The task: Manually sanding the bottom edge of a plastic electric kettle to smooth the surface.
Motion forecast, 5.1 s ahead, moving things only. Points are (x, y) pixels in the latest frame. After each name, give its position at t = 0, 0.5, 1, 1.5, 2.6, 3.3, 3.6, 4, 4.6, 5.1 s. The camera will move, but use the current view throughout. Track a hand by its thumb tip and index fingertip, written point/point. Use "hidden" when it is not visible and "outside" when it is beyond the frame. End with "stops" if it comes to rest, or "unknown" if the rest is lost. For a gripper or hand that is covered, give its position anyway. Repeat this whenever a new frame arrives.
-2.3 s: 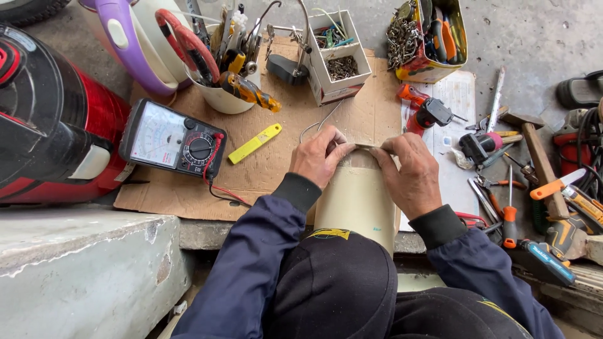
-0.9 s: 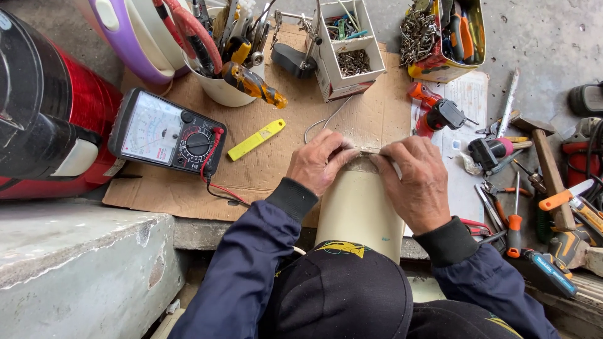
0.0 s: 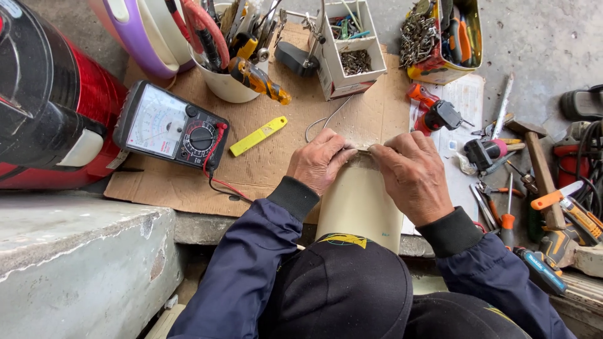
thin metal utility blade: (363, 150) (361, 152) (361, 153) (358, 166) (350, 162) (337, 150) (330, 150) (332, 155) (334, 153) (333, 159)
left hand: (353, 152)/(350, 150) (350, 152)/(345, 154) (348, 153)/(348, 151) (345, 166)/(344, 165) (338, 161)/(337, 159) (327, 162)/(320, 149) (318, 159)/(316, 159) (315, 169)/(317, 163) (315, 163)/(314, 160) (316, 170)/(317, 168)
right hand: (376, 149)/(373, 152) (379, 154)/(372, 156) (376, 155)/(372, 159) (372, 167)/(368, 171) (367, 162)/(361, 164) (357, 145)/(356, 141) (350, 139)/(347, 137) (362, 149)/(348, 142) (358, 150)/(346, 140) (365, 157)/(345, 149)

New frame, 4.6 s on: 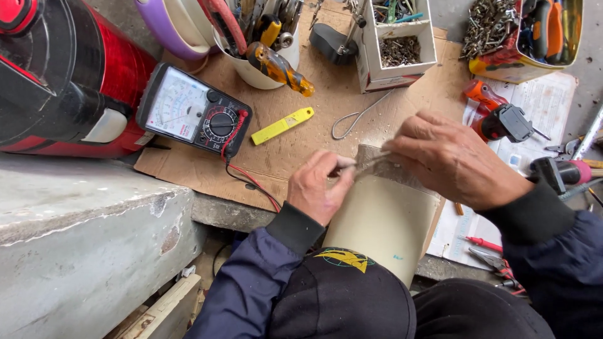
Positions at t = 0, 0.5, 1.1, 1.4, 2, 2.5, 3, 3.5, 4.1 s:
thin metal utility blade: (370, 162) (368, 167) (368, 167) (364, 160) (365, 156) (366, 145) (370, 147) (368, 158) (376, 176)
left hand: (348, 169)/(347, 165) (349, 175)/(350, 173) (348, 172)/(348, 172) (347, 162)/(347, 163) (345, 155)/(344, 158) (349, 153)/(343, 156) (349, 156)/(347, 159) (350, 171)/(347, 169) (355, 182)/(352, 179)
right hand: (397, 162)/(386, 149) (405, 171)/(384, 158) (393, 172)/(381, 162) (393, 166)/(377, 156) (390, 152)/(381, 145) (396, 143)/(384, 138) (403, 143)/(386, 138) (403, 154)/(388, 148) (407, 179)/(395, 171)

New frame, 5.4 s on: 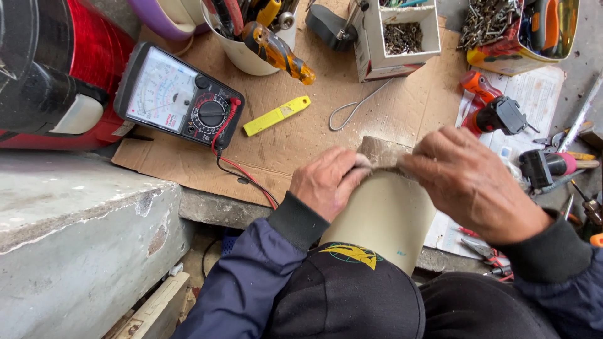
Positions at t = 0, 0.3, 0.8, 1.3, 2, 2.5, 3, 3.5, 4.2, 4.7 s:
thin metal utility blade: (385, 168) (384, 150) (370, 153) (368, 157) (366, 150) (363, 152) (360, 159) (357, 155) (359, 152) (359, 150)
left hand: (364, 168)/(361, 167) (364, 151)/(361, 150) (352, 155)/(348, 151) (353, 165)/(352, 160) (346, 155)/(348, 148) (344, 155)/(347, 151) (343, 161)/(347, 155) (340, 159)/(342, 154) (340, 154)/(342, 150) (337, 156)/(339, 150)
right hand: (415, 171)/(399, 159) (417, 153)/(402, 142) (402, 160)/(386, 147) (395, 159)/(384, 150) (397, 155)/(382, 146) (384, 156)/(378, 150) (389, 164)/(377, 157) (381, 155)/(375, 150) (379, 154)/(376, 149) (385, 149)/(379, 142)

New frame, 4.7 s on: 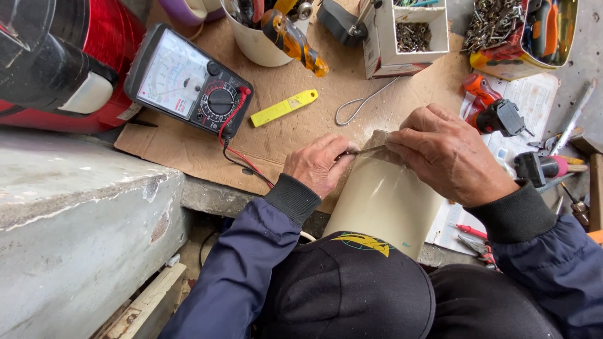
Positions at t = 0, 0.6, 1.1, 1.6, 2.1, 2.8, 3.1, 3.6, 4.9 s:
thin metal utility blade: (371, 150) (374, 154) (374, 156) (380, 158) (383, 159) (393, 149) (394, 161) (401, 150) (491, 132)
left hand: (348, 155)/(350, 149) (349, 159)/(353, 157) (353, 158)/(353, 155) (358, 164)/(361, 159) (360, 160)/(365, 155) (370, 149)/(371, 143) (369, 160)/(370, 156) (376, 148)/(375, 145) (421, 123)/(409, 103)
right hand: (398, 150)/(392, 142) (396, 152)/(395, 144) (393, 155)/(395, 150) (403, 157)/(402, 153) (417, 167)/(400, 156) (424, 159)/(414, 146) (428, 173)/(413, 160) (428, 158)/(422, 149) (499, 158)/(501, 143)

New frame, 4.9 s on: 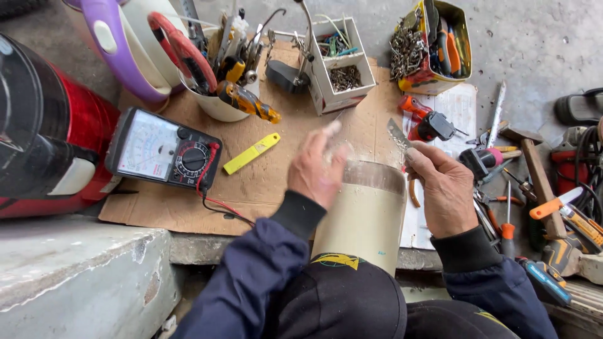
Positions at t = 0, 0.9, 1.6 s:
thin metal utility blade: (399, 137) (412, 146) (434, 167)
left hand: (344, 143)/(334, 129) (406, 154)/(400, 153) (360, 121)/(379, 83)
right hand: (410, 157)/(409, 144) (429, 170)/(438, 143) (445, 188)/(454, 159)

